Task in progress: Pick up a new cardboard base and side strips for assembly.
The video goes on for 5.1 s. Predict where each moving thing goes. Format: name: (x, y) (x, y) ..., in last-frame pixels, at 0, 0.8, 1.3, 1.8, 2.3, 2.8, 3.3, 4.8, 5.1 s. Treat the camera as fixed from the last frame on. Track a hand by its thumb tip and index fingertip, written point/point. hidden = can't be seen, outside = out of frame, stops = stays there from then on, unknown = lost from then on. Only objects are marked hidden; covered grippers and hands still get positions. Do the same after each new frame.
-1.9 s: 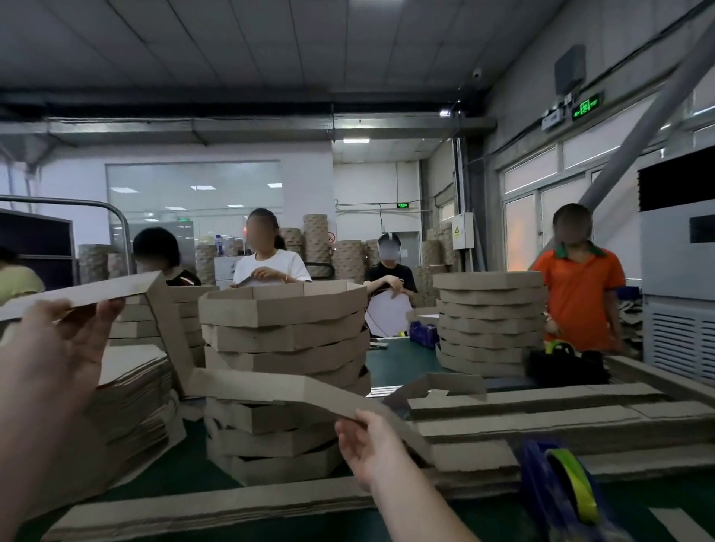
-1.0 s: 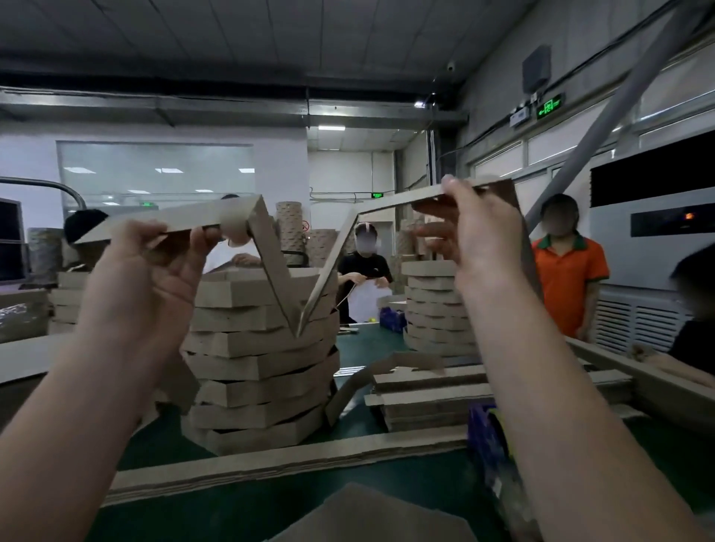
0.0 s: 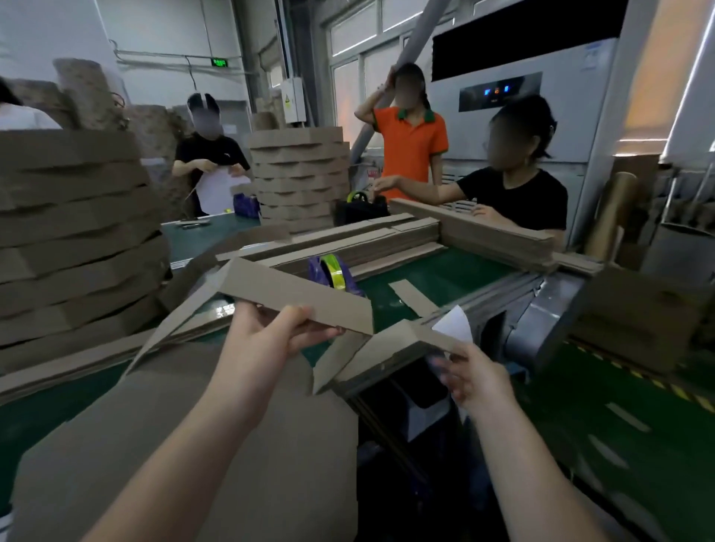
long creased cardboard strip: (335, 360) (309, 303) (171, 328) (204, 282) (239, 281) (222, 266) (233, 289) (181, 345) (176, 349)
octagonal cardboard base: (223, 458) (223, 458) (223, 458) (223, 458) (223, 458) (223, 458) (191, 410) (165, 424) (162, 428)
left hand: (305, 304)/(292, 288) (316, 313)/(305, 295) (327, 332)/(319, 310) (112, 295)/(166, 288) (124, 277)/(154, 282) (167, 267)/(189, 262) (195, 364)/(170, 346) (146, 397)/(138, 338) (148, 399)/(130, 326)
right hand: (450, 352)/(441, 354) (417, 434)/(399, 440) (175, 328)/(187, 277) (226, 288)/(231, 271) (288, 281)/(276, 261) (241, 276)/(227, 252) (257, 305)/(256, 278) (241, 350)/(214, 333) (237, 348)/(208, 337)

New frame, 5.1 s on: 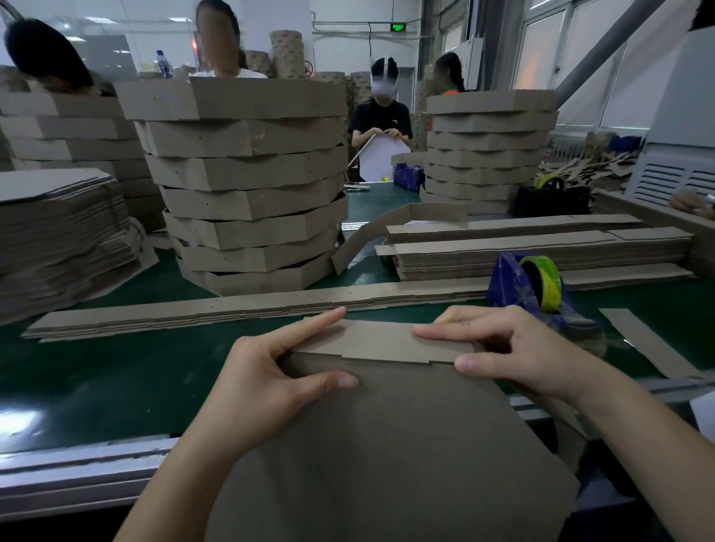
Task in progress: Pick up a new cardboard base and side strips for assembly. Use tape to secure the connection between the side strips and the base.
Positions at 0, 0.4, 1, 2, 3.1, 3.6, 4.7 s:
long creased cardboard strip: (385, 342) (384, 340) (383, 341) (420, 355) (453, 361) (460, 364) (454, 361)
octagonal cardboard base: (391, 460) (383, 464) (385, 460) (403, 463) (441, 498) (442, 532) (419, 531)
piece of clear tape: hidden hidden hidden hidden hidden (572, 313) (453, 393)
left hand: (356, 395)/(349, 304) (349, 395)/(341, 304) (347, 397)/(339, 304) (396, 369)/(415, 343) (411, 375)/(433, 350) (420, 379)/(442, 351) (428, 381)/(420, 362)
right hand: (449, 362)/(413, 334) (453, 356)/(415, 326) (450, 358)/(412, 330) (442, 354)/(405, 334) (574, 267)/(564, 275) (564, 301)/(566, 309) (467, 396)/(454, 397)

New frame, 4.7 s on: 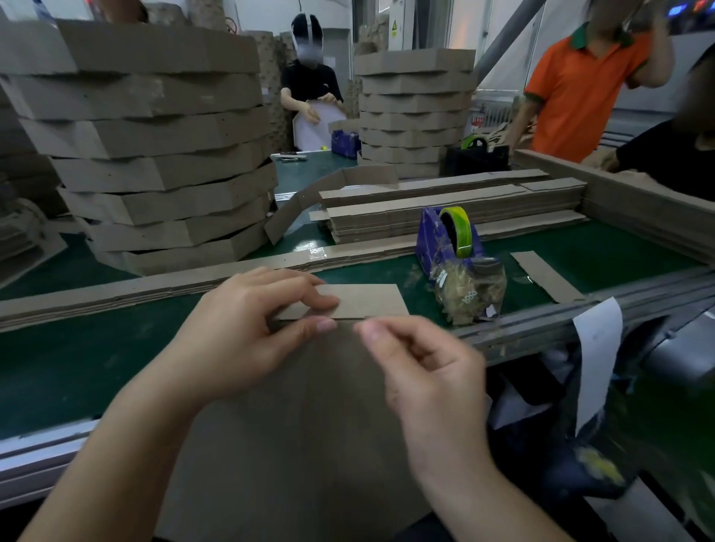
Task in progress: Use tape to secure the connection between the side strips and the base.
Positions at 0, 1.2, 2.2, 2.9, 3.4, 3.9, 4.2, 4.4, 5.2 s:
long creased cardboard strip: (360, 301) (358, 307) (353, 306) (368, 309) (329, 331) (350, 334) (350, 329) (365, 325) (371, 318)
octagonal cardboard base: (307, 436) (303, 438) (314, 436) (319, 417) (303, 433) (309, 433) (311, 422) (311, 424) (320, 402)
piece of clear tape: (352, 325) (335, 327) hidden hidden hidden hidden hidden hidden hidden
left hand: (332, 319)/(333, 307) (349, 314)/(342, 302) (323, 372)/(342, 297) (302, 350)/(318, 288) (245, 369)/(268, 316) (331, 362)/(347, 328) (323, 349)/(343, 321) (330, 345)/(349, 318) (337, 334)/(353, 314)
right hand: (364, 325)/(354, 328) (330, 336)/(319, 346) (396, 297)/(375, 281) (427, 308)/(417, 320) (387, 333)/(377, 310) (367, 334)/(357, 310) (364, 323)/(352, 301) (391, 285)/(386, 273) (473, 248)/(485, 268)

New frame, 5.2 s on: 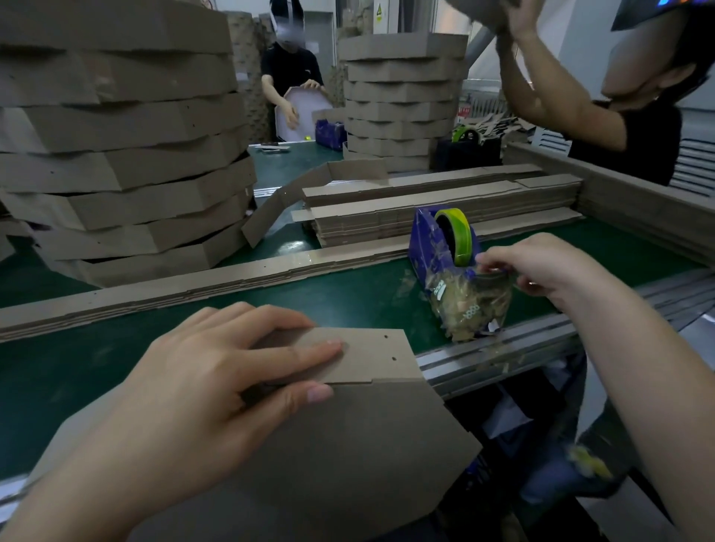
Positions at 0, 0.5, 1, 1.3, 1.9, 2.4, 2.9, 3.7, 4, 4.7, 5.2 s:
long creased cardboard strip: (363, 355) (358, 350) (356, 350) (361, 351) (359, 352) (361, 352) (367, 348) (364, 348) (364, 349) (352, 346) (341, 356)
octagonal cardboard base: (302, 469) (302, 452) (299, 450) (302, 455) (294, 459) (292, 467) (297, 472) (276, 483) (278, 483) (266, 484) (277, 506)
piece of clear tape: hidden hidden hidden (473, 267) (496, 276) (504, 330) (355, 379) (338, 364) (333, 374) (321, 372) hidden
left hand: (321, 382)/(341, 349) (321, 373)/(341, 345) (323, 377)/(340, 350) (327, 376)/(344, 349) (325, 377)/(342, 351) (329, 378)/(347, 348) (337, 370)/(346, 348) (321, 382)/(338, 343) (312, 379)/(349, 360) (337, 377)/(324, 365) (356, 420)/(329, 357)
right hand: (472, 255)/(485, 277) (454, 241)/(463, 236) (468, 233)/(475, 259) (478, 263)/(473, 269) (501, 263)/(510, 269) (507, 325)/(507, 335) (363, 400)/(351, 409) (335, 380)/(328, 428) (323, 389)/(317, 430) (305, 406)/(325, 452) (365, 335)/(351, 361)

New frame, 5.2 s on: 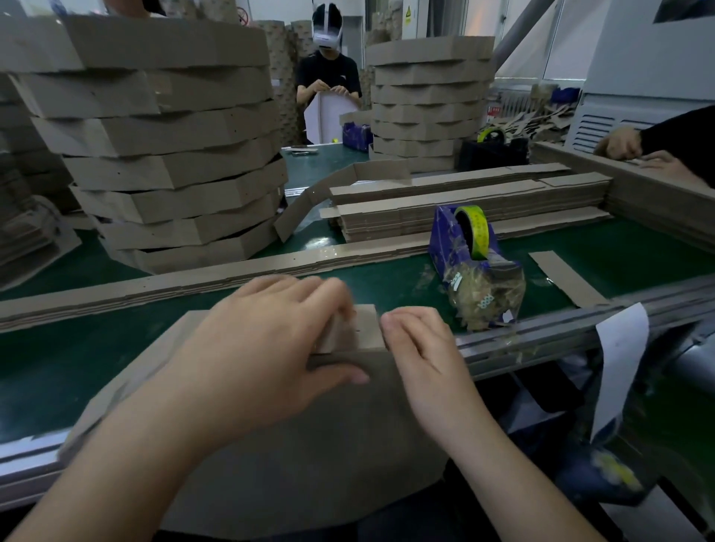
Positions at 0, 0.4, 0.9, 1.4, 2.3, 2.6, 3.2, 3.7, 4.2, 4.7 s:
long creased cardboard strip: (363, 329) (369, 325) (392, 303) (363, 336) (362, 323) (381, 317) (391, 312) (405, 305) (407, 297) (414, 300)
octagonal cardboard base: (307, 447) (324, 428) (346, 428) (359, 447) (342, 437) (333, 431) (341, 426) (352, 428) (356, 424) (347, 436)
piece of clear tape: hidden hidden hidden hidden hidden hidden (490, 261) (506, 290) (517, 275) (396, 320)
left hand: (374, 377)/(353, 328) (332, 363)/(348, 293) (329, 365)/(336, 296) (280, 396)/(289, 331) (335, 351)/(365, 320) (331, 344)/(362, 309) (343, 338)/(371, 305) (361, 329)/(384, 300) (376, 320)/(382, 305) (377, 322)/(385, 316)
right hand: (385, 313)/(372, 336) (404, 325)/(408, 356) (474, 291)/(443, 273) (432, 322)/(408, 301) (379, 313)/(349, 295) (513, 218)/(499, 217) (491, 250)/(493, 257) (510, 284)/(517, 295) (524, 268)/(522, 274) (403, 320)/(383, 344)

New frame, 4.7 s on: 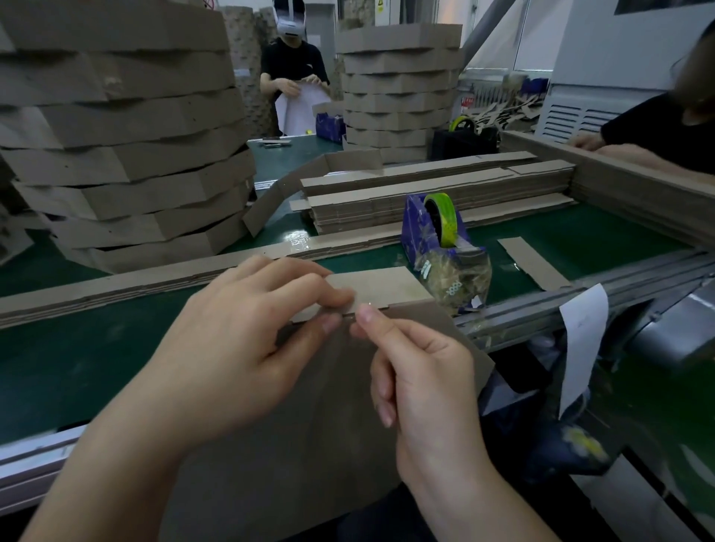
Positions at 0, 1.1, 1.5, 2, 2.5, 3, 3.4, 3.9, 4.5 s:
long creased cardboard strip: (374, 288) (354, 291) (345, 292) (348, 330) (337, 320) (310, 330) (332, 328) (351, 324) (356, 323)
octagonal cardboard base: (307, 430) (291, 443) (299, 439) (303, 450) (304, 450) (283, 456) (292, 456) (287, 456) (294, 451)
piece of clear tape: (355, 310) (331, 318) (319, 313) hidden hidden hidden hidden hidden hidden
left hand: (334, 312)/(347, 306) (348, 303)/(334, 311) (332, 333)/(314, 309) (395, 360)/(396, 306) (285, 385)/(288, 320) (247, 375)/(272, 328) (317, 355)/(339, 331) (313, 344)/(337, 323) (319, 343)/(340, 320)
right hand: (361, 309)/(343, 334) (330, 328)/(319, 352) (430, 278)/(415, 280) (372, 296)/(351, 311) (401, 303)/(380, 305) (357, 322)/(342, 304) (352, 322)/(338, 307) (478, 223)/(469, 241) (474, 242)/(470, 244)

